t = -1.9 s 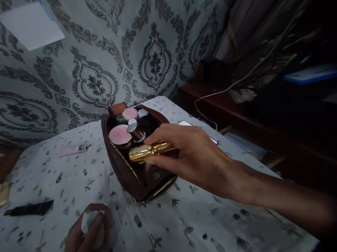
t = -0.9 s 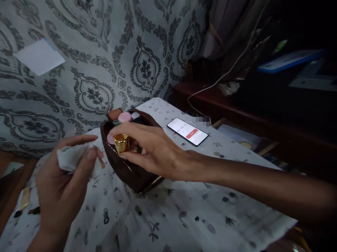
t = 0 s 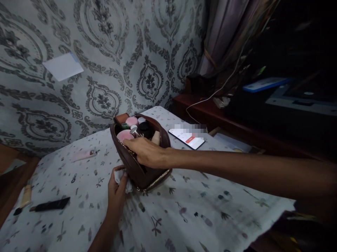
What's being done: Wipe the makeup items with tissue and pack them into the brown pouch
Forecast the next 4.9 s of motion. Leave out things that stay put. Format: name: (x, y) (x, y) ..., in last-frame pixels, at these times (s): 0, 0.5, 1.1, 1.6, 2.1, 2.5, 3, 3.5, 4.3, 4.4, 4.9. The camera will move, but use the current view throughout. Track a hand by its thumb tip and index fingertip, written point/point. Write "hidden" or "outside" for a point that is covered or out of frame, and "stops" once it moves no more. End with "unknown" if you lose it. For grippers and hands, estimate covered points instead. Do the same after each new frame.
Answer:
white tissue: (120, 176) (117, 170) (117, 169) (116, 168) (115, 172) (115, 170) (111, 182) (67, 194) (41, 216) (58, 219) (88, 214)
black cosmetic tube: (52, 205) (52, 205) (52, 205) (52, 205) (52, 205) (52, 205) (52, 205) (36, 213) (73, 212) (82, 214) (94, 208)
left hand: (126, 170)/(126, 167) (124, 164)/(121, 157) (124, 164)/(121, 158) (123, 164)/(121, 158) (124, 167)/(123, 164) (125, 168)/(124, 165) (116, 178)/(117, 170) (59, 205)/(69, 188) (45, 202)/(66, 198) (55, 200)/(79, 197) (91, 205)/(89, 188)
right hand: (138, 154)/(126, 151) (132, 156)/(128, 155) (135, 157)/(134, 159) (139, 148)/(137, 153) (169, 171)/(163, 172) (168, 190)/(164, 196) (155, 215)/(155, 229) (110, 237)/(110, 247) (88, 233)/(93, 216) (90, 229)/(94, 224) (92, 235)/(107, 215)

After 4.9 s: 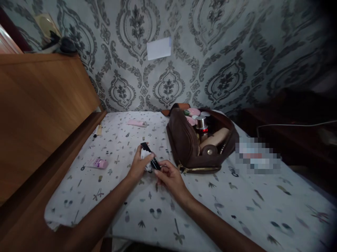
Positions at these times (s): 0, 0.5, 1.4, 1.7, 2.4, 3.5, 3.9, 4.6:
white tissue: (146, 158) (139, 159) (137, 157) (141, 159) hidden (149, 169) (146, 162) (148, 165)
left hand: (153, 153)/(147, 144) (138, 142)/(143, 150) (141, 145)/(139, 148) (146, 147)/(145, 147) unknown
right hand: (153, 169)/(157, 167) (153, 174)/(154, 167) (151, 178)/(157, 171) (156, 174)/(157, 174) (155, 173)/(156, 173) (158, 167)/(155, 171) (155, 171)/(158, 172) (159, 166)/(156, 173)

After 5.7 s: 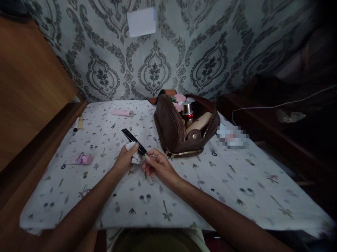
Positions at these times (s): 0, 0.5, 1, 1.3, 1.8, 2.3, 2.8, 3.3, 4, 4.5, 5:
white tissue: (134, 153) (139, 152) (137, 152) (142, 160) (142, 172) (142, 179) (137, 162) (142, 163) (132, 164) (140, 159) (136, 160)
black cosmetic tube: (134, 141) (139, 139) (138, 140) (137, 139) (151, 149) (156, 154) (159, 151) (163, 149) (156, 157) (164, 150) (160, 153)
left hand: (140, 144)/(140, 149) (138, 141)/(142, 140) (140, 140)/(140, 148) (148, 152)/(146, 145) (147, 160)/(150, 163) (148, 172)/(152, 161) (144, 148)/(142, 149) (149, 151)/(143, 149) (142, 146)/(141, 151) (146, 146)/(142, 145) (138, 140)/(139, 153)
right hand: (146, 155)/(148, 158) (149, 152)/(147, 158) (147, 153)/(143, 162) (148, 153)/(145, 161) (149, 152)/(147, 157) (156, 155)/(157, 152) (157, 156)/(156, 148) (160, 151)/(158, 146) (153, 164)/(151, 154) (156, 152)/(157, 146) (152, 156)/(152, 149)

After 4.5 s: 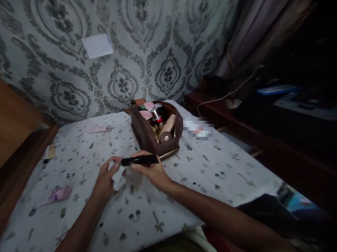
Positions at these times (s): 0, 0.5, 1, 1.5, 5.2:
black cosmetic tube: (140, 160) (137, 165) (139, 156) (138, 158) (166, 112)
left hand: (121, 162)/(120, 161) (113, 157)/(118, 170) (119, 163)/(119, 161) (114, 160)/(118, 167) unknown
right hand: (130, 165)/(131, 159) (127, 171)/(126, 164) (131, 159)/(133, 153) (130, 160)/(132, 154) (168, 117)/(163, 112)

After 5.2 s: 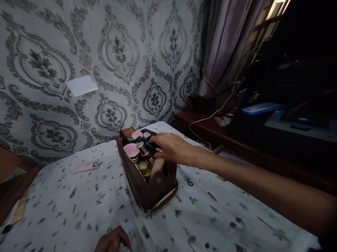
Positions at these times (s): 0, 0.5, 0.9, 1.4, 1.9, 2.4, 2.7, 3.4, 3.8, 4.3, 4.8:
white tissue: hidden hidden hidden outside outside outside outside outside outside (82, 244) hidden
beige cosmetic tube: (19, 211) (19, 211) (19, 211) (19, 211) (19, 211) (19, 211) (19, 211) (19, 211) (19, 211) (19, 211) (12, 209)
right hand: (156, 152)/(151, 145) (164, 140)/(158, 136) (162, 148)/(158, 137) (158, 156)/(161, 153) (158, 157)/(161, 154) (159, 157)/(159, 153) (157, 155)/(157, 151) (158, 155)/(158, 151) (153, 185)/(155, 192) outside outside

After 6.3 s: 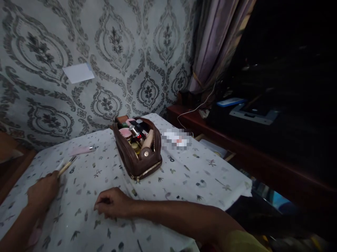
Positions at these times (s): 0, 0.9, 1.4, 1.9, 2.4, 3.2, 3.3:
white tissue: hidden hidden (86, 191) (89, 182) (93, 180) (94, 184) (93, 183)
beige cosmetic tube: (65, 167) (86, 194) (96, 187) (103, 173) (103, 173) (99, 176) (98, 176)
white brush with black bristles: (68, 163) (53, 172) stops
right hand: (94, 209)/(96, 210) (102, 188)/(100, 192) (97, 204)/(98, 196) (100, 192)/(104, 184) (99, 192)/(100, 188) (98, 195)/(104, 197) (98, 195)/(103, 198)

